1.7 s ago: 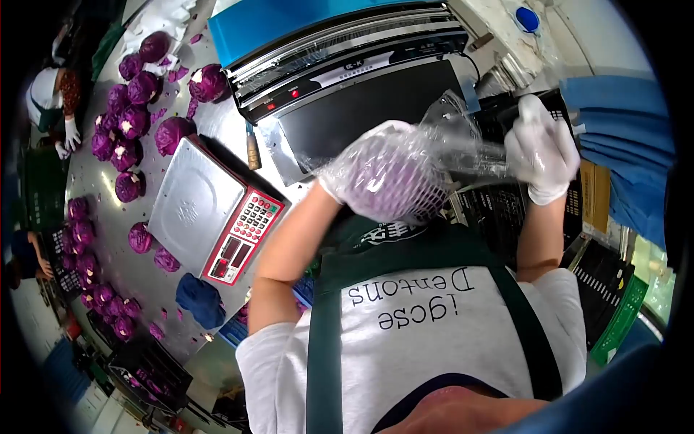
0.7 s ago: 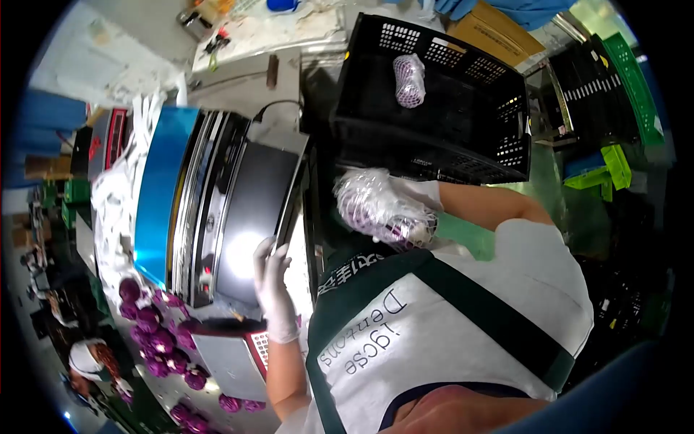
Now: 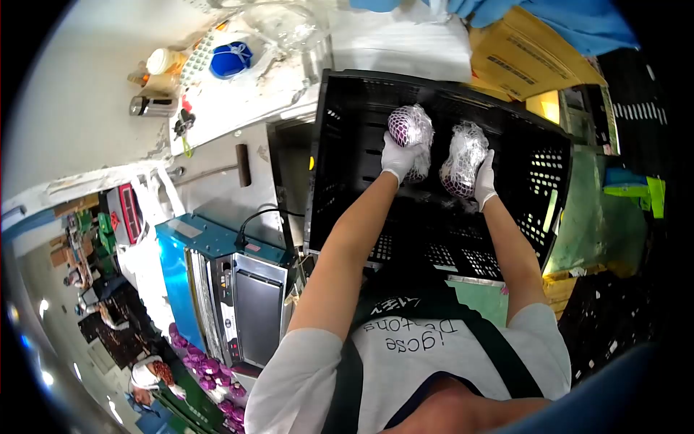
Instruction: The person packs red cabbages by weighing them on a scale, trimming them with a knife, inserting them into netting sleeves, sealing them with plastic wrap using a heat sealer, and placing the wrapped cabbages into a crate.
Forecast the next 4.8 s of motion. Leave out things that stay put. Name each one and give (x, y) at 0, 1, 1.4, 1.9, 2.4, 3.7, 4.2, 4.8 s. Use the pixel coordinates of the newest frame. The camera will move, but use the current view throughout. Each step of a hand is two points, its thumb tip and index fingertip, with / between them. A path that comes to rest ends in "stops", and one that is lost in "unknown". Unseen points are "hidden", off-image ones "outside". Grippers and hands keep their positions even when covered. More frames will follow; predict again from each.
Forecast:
wrapped netted cabbage pack: (411, 139) (301, 315) hidden hidden hidden hidden hidden hidden
red cabbage: hidden hidden (213, 420) (204, 388) (211, 394) (265, 414) stops
red cabbage: hidden hidden (191, 362) (191, 362) (191, 379) (259, 400) stops
left hand: (421, 149)/(381, 134) (267, 404)/(262, 397) (253, 421)/(248, 419) (200, 388)/(204, 388) (209, 395)/(212, 391) (271, 417)/(269, 419) (278, 423)/(280, 424) (255, 422)/(251, 418)
right hand: (493, 148)/(471, 155) (237, 297)/(224, 285) (212, 399)/(201, 395) (186, 371)/(177, 358) (186, 380)/(187, 375) (246, 402)/(236, 397) (172, 304)/(172, 299) (176, 390)/(180, 388)

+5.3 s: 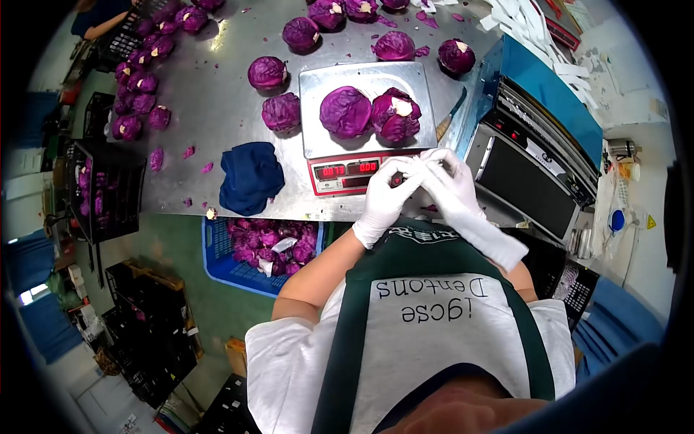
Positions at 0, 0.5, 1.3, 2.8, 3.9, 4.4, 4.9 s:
red cabbage: (346, 112) (346, 112) (346, 112) (339, 132) (343, 123) (349, 131) (339, 101)
red cabbage: (396, 115) (396, 115) (396, 115) (403, 124) (386, 110) (402, 109) (384, 105)
white foam netting sleeve: (468, 220) (439, 231) (401, 136) (371, 114) (367, 91) (372, 107) (366, 98)
left hand: (420, 179)/(418, 173) (365, 158)/(383, 157) (357, 130)/(355, 116) (329, 161)/(346, 150) (344, 95)/(338, 88) (357, 138)/(330, 105) (352, 109)/(314, 83)
right hand: (431, 166)/(431, 163) (432, 184)/(403, 179) (457, 118)/(459, 120) (410, 150)/(394, 138) (374, 75)/(362, 75) (398, 118)/(405, 79) (390, 119)/(407, 102)

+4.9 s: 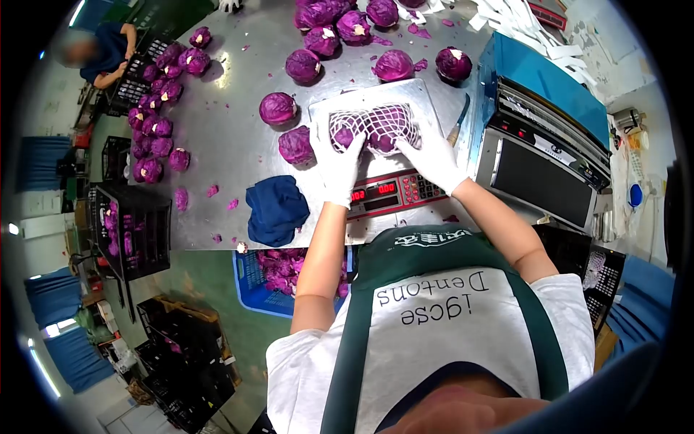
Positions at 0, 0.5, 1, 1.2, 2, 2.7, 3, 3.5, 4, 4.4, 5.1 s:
red cabbage: (349, 131) (343, 134) (345, 134) (344, 130) (511, 65) (585, 76) (592, 79) (592, 79) (567, 74) (573, 71) (541, 191)
red cabbage: (391, 128) (391, 127) (392, 125) (390, 124) (524, 114) (581, 100) (592, 103) (592, 103) (590, 99) (599, 99) (561, 233)
white foam netting sleeve: (373, 125) (365, 126) (367, 128) (366, 126) (517, 90) (583, 88) (593, 91) (593, 91) (590, 85) (597, 85) (569, 214)
sheet of clear plastic wrap: hidden hidden hidden hidden hidden hidden (579, 124) (607, 149) (572, 88) (581, 87) (555, 207)
left hand: (362, 136)/(323, 116) (353, 141)/(319, 122) (312, 133)/(320, 124) (345, 135)/(318, 124) (505, 69)/(474, 35) (570, 64)/(557, 45) (545, 97)/(555, 100) (572, 113)/(574, 117) (550, 79)/(558, 70) (577, 106)/(568, 77) (542, 178)/(546, 211)
right hand: (399, 141)/(413, 121) (386, 129)/(380, 122) (378, 172)/(377, 167) (381, 166)/(377, 161) (532, 124)/(531, 116) (591, 112)/(583, 116) (602, 146)/(599, 140) (631, 173)/(628, 174) (586, 100)/(586, 76) (587, 103)/(587, 74) (572, 200)/(552, 215)

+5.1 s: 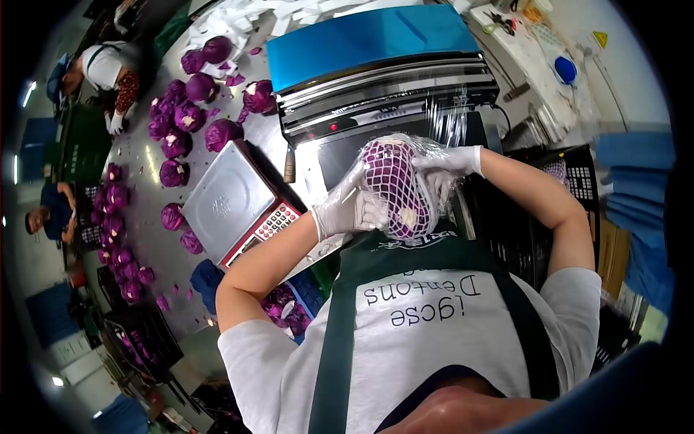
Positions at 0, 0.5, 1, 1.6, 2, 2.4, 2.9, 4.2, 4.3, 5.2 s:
red cabbage: (389, 165) (385, 164) (395, 156) (414, 175) (521, 178) (420, 244) hidden hidden hidden hidden
red cabbage: (407, 213) (396, 211) (398, 218) (413, 225) (487, 231) (456, 272) hidden hidden hidden hidden
white foam netting sleeve: (399, 189) (394, 190) (396, 193) (409, 201) (500, 209) (420, 271) (362, 296) (554, 202) (552, 200) hidden
sheet of clear plastic wrap: (399, 179) (402, 180) (398, 181) (407, 192) (507, 203) (435, 261) (381, 273) (553, 202) (552, 199) hidden
left hand: (359, 162)/(392, 189) (334, 203)/(360, 210) (281, 198)/(307, 196) (402, 197)/(417, 201) (500, 178)/(517, 192) (431, 246)/(440, 254) (341, 291)/(352, 260) (455, 225)/(449, 206) (417, 227)/(412, 208) (184, 237)/(183, 240)
right hand: (412, 161)/(412, 184) (455, 170)/(441, 174) (504, 152)/(495, 157) (445, 200)/(434, 203) (552, 220)/(540, 209) (467, 239)/(471, 240) (364, 249)/(357, 251) (573, 212)/(578, 220) (571, 189)/(580, 195) (180, 159)/(176, 149)

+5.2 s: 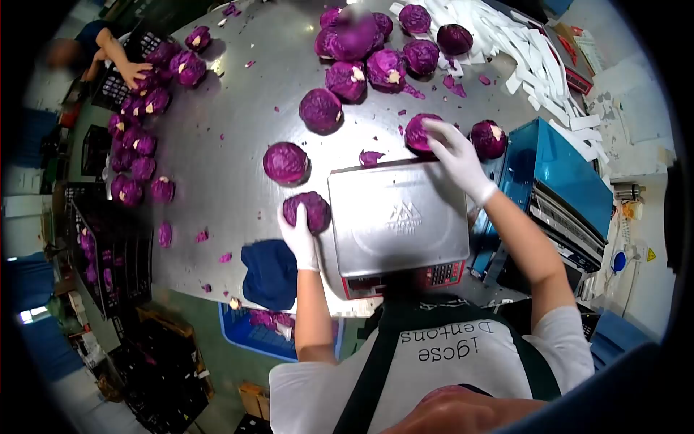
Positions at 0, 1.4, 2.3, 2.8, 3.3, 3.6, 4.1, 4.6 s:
red cabbage: (307, 213) (288, 221) (384, 236) (384, 236) (384, 233) (380, 233) (380, 233) (407, 240)
red cabbage: hidden (433, 248) (483, 258) (482, 254) (442, 245) (443, 259) stops
left hand: (299, 206)/(284, 203) (272, 225)/(270, 214) (351, 241)/(346, 221) (324, 280)/(317, 257) (395, 248)/(361, 223) (386, 253)/(354, 233) (397, 295)/(359, 291) (470, 270)/(454, 250)
right hand: (432, 142)/(428, 122) (437, 266)/(449, 223) (491, 274)/(498, 238) (489, 270)/(498, 233) (448, 270)/(456, 216) (524, 217)/(527, 182) (556, 118)/(553, 111) (572, 118)/(574, 101)

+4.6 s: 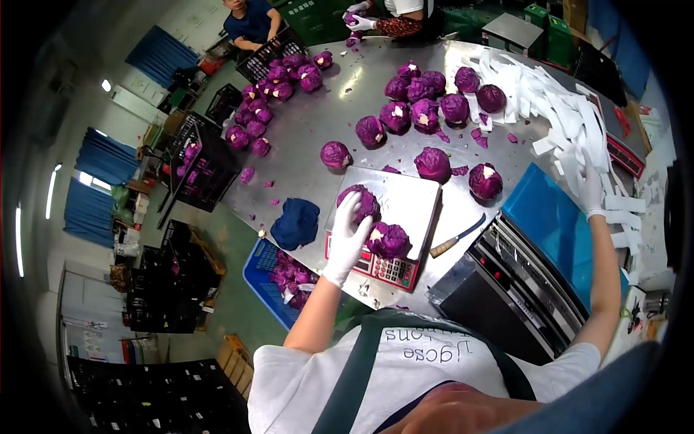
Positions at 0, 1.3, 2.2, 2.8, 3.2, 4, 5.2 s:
red cabbage: (359, 204) (352, 205) (352, 205) (352, 205) (352, 205) (342, 198) (345, 196)
white foam netting sleeve: (575, 174) (425, 360) (348, 318) (383, 285) (322, 224) (340, 168) (348, 168)
left hand: (371, 221)/(360, 196) (399, 299)/(412, 275) (366, 269)/(370, 275) (366, 288)/(384, 298) (323, 232)/(343, 228) (339, 191)/(338, 176) (337, 185)/(342, 178)
right hand: (579, 172)/(583, 152) (401, 296)/(406, 291) (389, 295)/(380, 294) (424, 287)/(412, 281) (391, 277)/(394, 274) (348, 200)/(348, 190) (393, 189)/(395, 185)

